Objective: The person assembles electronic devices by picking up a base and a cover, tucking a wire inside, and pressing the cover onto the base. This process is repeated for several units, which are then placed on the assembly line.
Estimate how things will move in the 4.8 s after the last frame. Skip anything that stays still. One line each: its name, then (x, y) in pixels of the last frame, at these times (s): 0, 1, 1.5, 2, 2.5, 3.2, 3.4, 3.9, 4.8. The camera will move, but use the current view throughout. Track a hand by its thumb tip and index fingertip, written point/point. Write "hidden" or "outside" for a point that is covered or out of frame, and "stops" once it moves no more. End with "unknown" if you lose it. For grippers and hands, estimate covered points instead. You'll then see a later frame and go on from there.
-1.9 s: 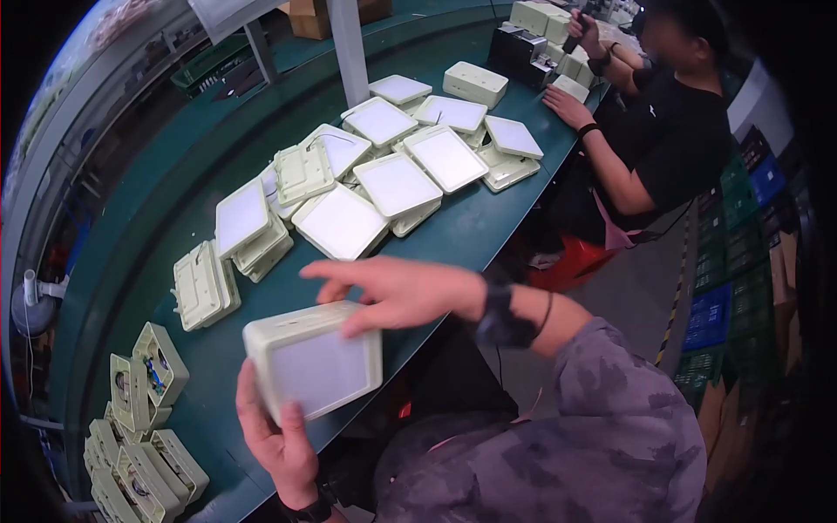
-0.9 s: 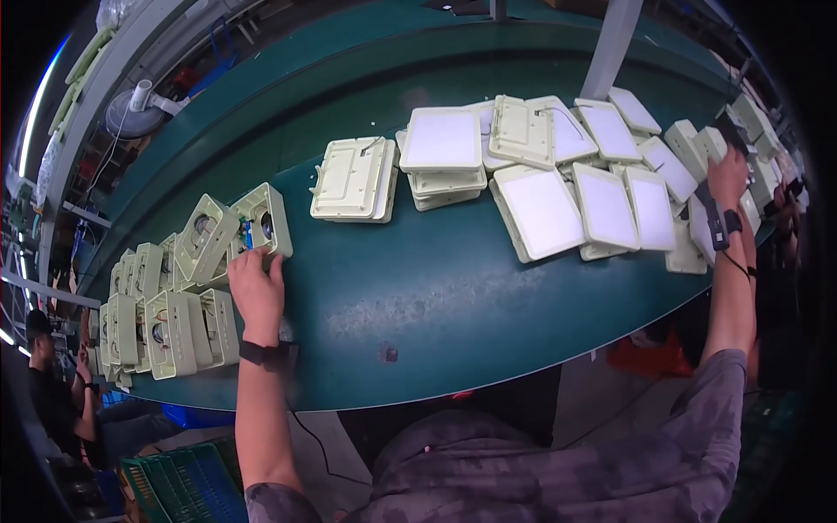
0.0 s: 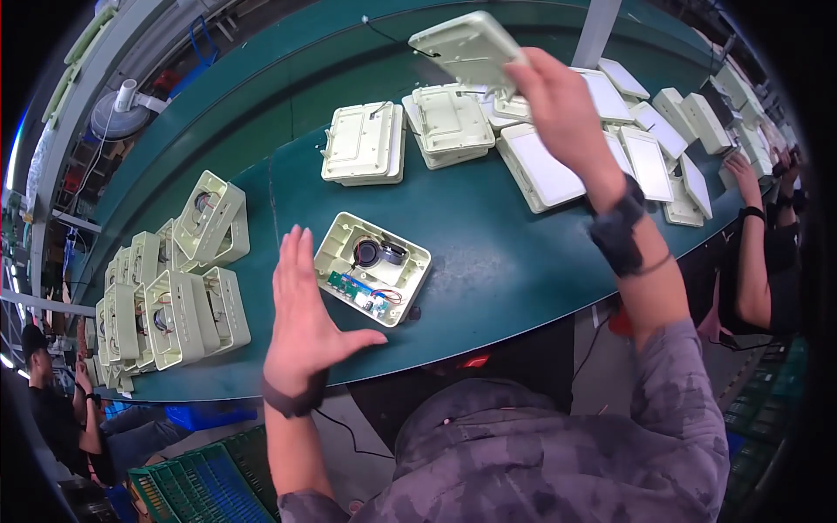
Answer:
cream base with electronics: (371, 268) (389, 280) (398, 263) (407, 270) stops
cream cover with white panel: (468, 50) (427, 217) (475, 198) (456, 319) (443, 331) (396, 266) (394, 249) (339, 227) (350, 236)
left hand: (372, 309)/(314, 233) (392, 304)/(333, 249) (401, 287)/(346, 215) (410, 352)/(405, 302) (443, 396)/(404, 311) (379, 347)/(367, 247) (374, 319)/(375, 236) (322, 286)/(341, 237) (341, 283)/(347, 238)
right hand: (497, 80)/(494, 62) (498, 203)/(451, 197) (538, 212)/(503, 200) (488, 285)/(484, 245) (487, 281)/(473, 274) (466, 270)/(458, 263) (458, 262)/(451, 258) (414, 220)/(413, 214) (412, 227)/(411, 220)

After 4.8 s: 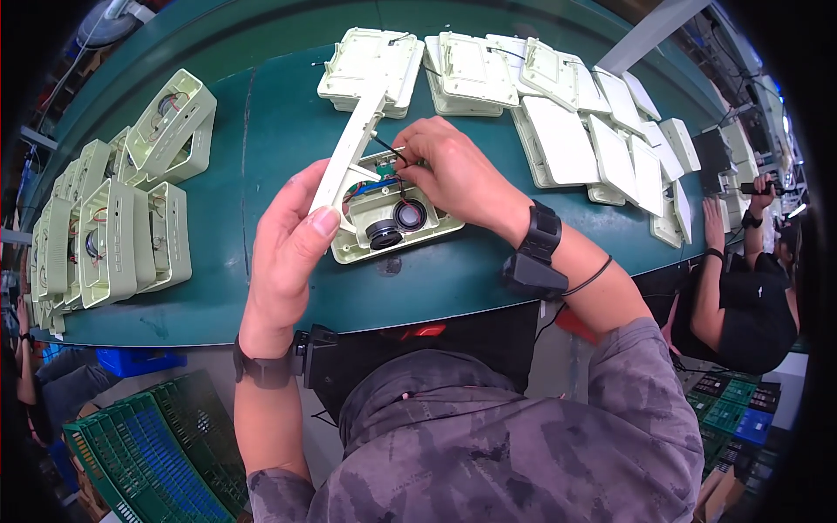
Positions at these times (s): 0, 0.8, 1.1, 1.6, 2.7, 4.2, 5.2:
cream base with electronics: (395, 209) (395, 209) (395, 209) (395, 209) (396, 210) (383, 230) (395, 230)
cream cover with white panel: (351, 157) (360, 156) (358, 159) (386, 173) (406, 124) (394, 174) (388, 191)
left hand: (330, 210)/(339, 162) (335, 207)/(345, 160) (338, 219)/(340, 165) (364, 222)/(348, 144) (366, 248)/(354, 227) (476, 243)/(450, 248) (471, 256)/(452, 252)
right hand: (407, 170)/(407, 162) (412, 171)/(417, 165) (414, 176)/(413, 168) (470, 136)/(445, 97) (460, 172)/(426, 137) (433, 234)/(415, 163) (439, 244)/(403, 184)

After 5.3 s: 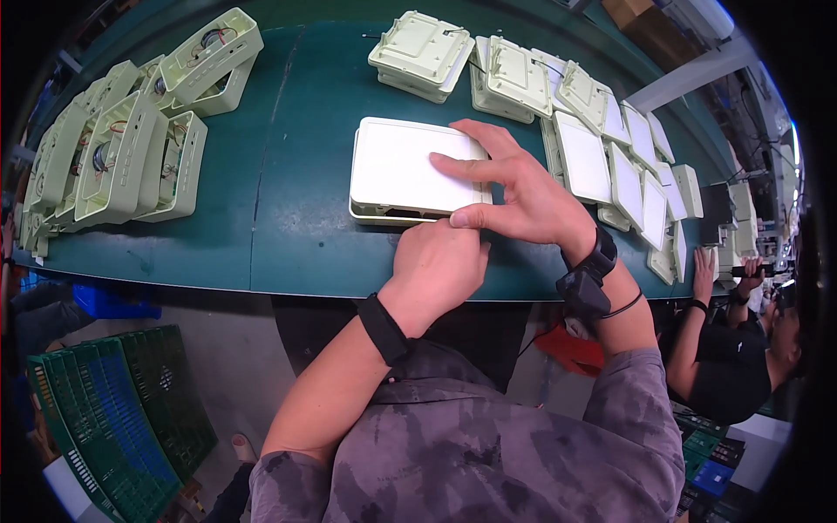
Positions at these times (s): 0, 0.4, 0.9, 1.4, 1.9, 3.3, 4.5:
cream base with electronics: (411, 212) (409, 212) (400, 214) (398, 212) (548, 218) (734, 237) hidden
cream cover with white panel: (418, 166) (419, 166) (416, 169) (401, 188) (539, 245) hidden hidden
cream base with electronics: (119, 158) (119, 158) (119, 158) (119, 158) (119, 158) (122, 161) (414, 200)
cream cover with white panel: (518, 75) (518, 75) (518, 75) (518, 75) (518, 75) (505, 73) (515, 118)
left hand: (481, 248)/(462, 242) (480, 256)/(458, 250) (466, 251)/(447, 245) (344, 199)/(319, 179) (501, 226)/(484, 144) (120, 178)/(94, 180) (436, 288)/(371, 207)
right hand: (458, 223)/(435, 161) (456, 222)/(431, 159) (450, 223)/(426, 161) (423, 244)/(411, 177) (575, 249)/(548, 183) (523, 133)/(528, 95) (549, 174)/(527, 149)

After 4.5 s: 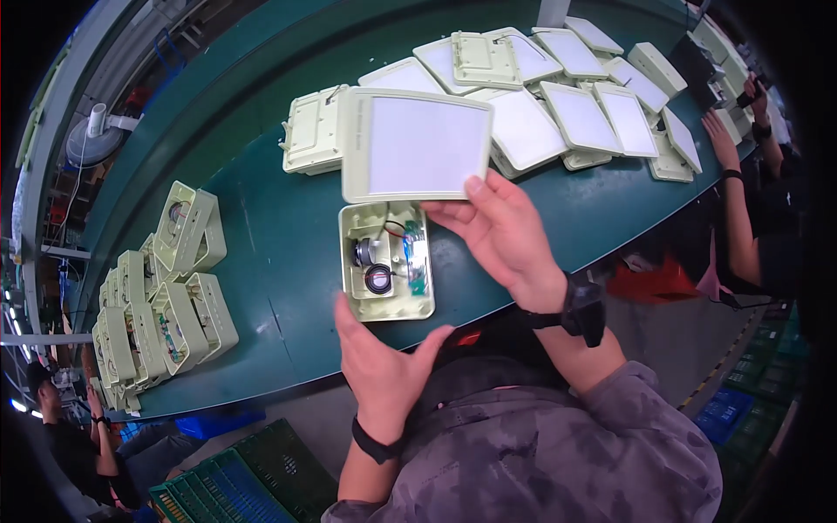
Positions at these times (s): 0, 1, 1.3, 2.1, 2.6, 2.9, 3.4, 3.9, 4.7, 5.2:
cream base with electronics: (386, 260) (415, 250) stops
cream cover with white panel: (416, 145) (320, 263) (373, 270) (399, 247) (399, 203) (376, 193) (364, 229) (362, 226) (357, 217) (400, 209)
left hand: (435, 325)/(342, 295) (290, 315)/(333, 227) (361, 357)/(360, 247) (385, 303)/(384, 230) (390, 265)/(381, 203) (369, 248)/(367, 200) (364, 265)/(355, 224) (364, 261)/(353, 222) (349, 255)/(347, 218) (399, 256)/(366, 165)
right hand: (474, 175)/(446, 162) (416, 287)/(395, 263) (432, 240)/(411, 212) (446, 248)/(441, 236) (455, 184)/(455, 181) (444, 174)/(443, 167) (427, 189)/(427, 182) (417, 201)/(417, 194) (420, 206)/(415, 196) (452, 223)/(426, 172)

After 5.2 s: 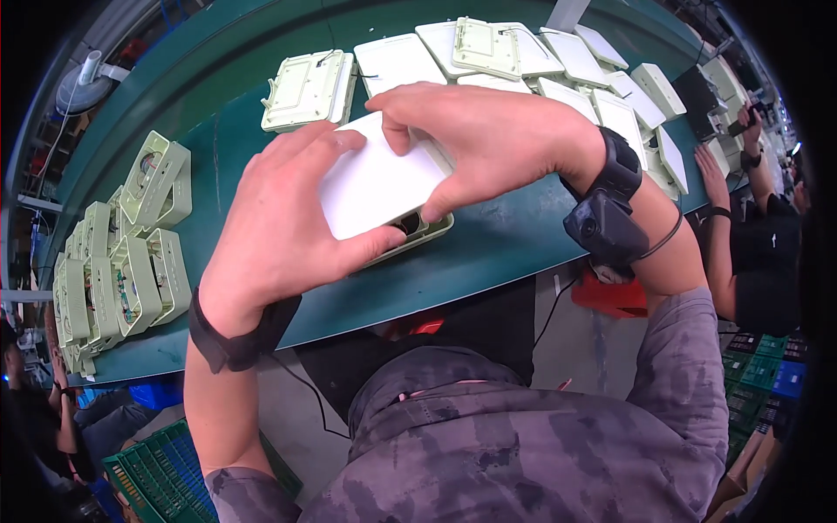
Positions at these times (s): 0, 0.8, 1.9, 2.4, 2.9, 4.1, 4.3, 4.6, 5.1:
cream base with electronics: (403, 233) (385, 216) (372, 201) (366, 203) (372, 199) (387, 235) (387, 233) (386, 235) (369, 260)
cream cover with white panel: (379, 177) (385, 126) (364, 111) (369, 111) (369, 119) (378, 195) (375, 195) (374, 197) (365, 219)
left hand: (371, 225)/(352, 125) (343, 216)/(335, 188) (350, 192)/(318, 159) (361, 235)/(345, 220) (419, 206)/(402, 190) (456, 250)/(439, 251) (458, 252)/(439, 251) (457, 265)/(437, 260) (435, 301)/(416, 285)
right hand: (432, 197)/(412, 142) (432, 162)/(418, 139) (398, 147)/(397, 128) (401, 149)/(399, 125) (405, 160)/(404, 132) (420, 242)/(400, 186) (420, 243)/(400, 188) (421, 245)/(393, 193) (404, 267)/(384, 216)

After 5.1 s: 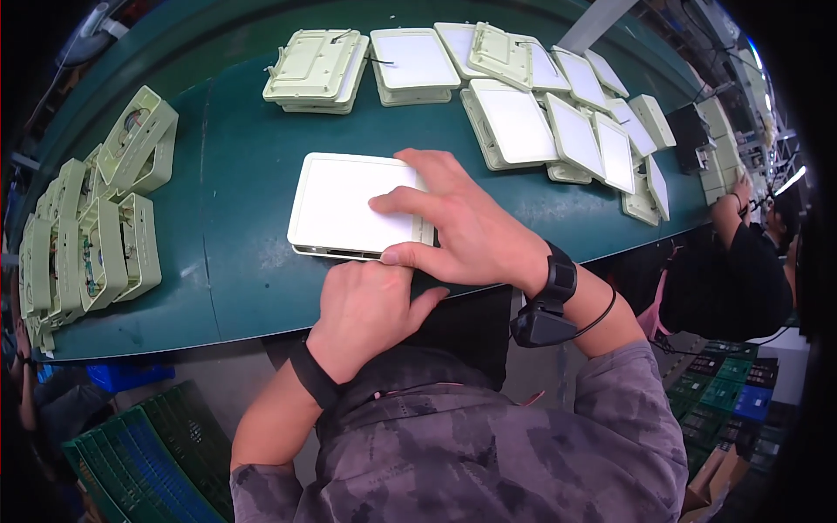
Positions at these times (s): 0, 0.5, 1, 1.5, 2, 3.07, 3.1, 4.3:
cream base with electronics: (353, 250) (363, 231) (515, 201) (683, 131) (672, 118) hidden hidden hidden
cream cover with white panel: (361, 204) (364, 213) (509, 249) hidden hidden hidden hidden hidden
cream base with electronics: (136, 136) (136, 136) (136, 136) (136, 136) (132, 140) (305, 222) (305, 222) (385, 192)
cream cover with white panel: (314, 65) (314, 65) (314, 65) (314, 65) (314, 65) (451, 68) (457, 74) (279, 182)
left hand: (418, 298)/(400, 280) (304, 228)/(280, 204) (466, 251)/(463, 160) (232, 171)/(207, 145) (131, 184)/(97, 137) (311, 300)/(240, 231) (312, 307)/(243, 239) (223, 241)/(276, 156)
right hand: (395, 259)/(381, 204) (383, 281)/(377, 207) (548, 258)/(523, 181) (688, 151)/(705, 138) (640, 93)/(648, 81) (522, 84)/(477, 61) (542, 98)/(494, 70) (440, 183)/(451, 147)

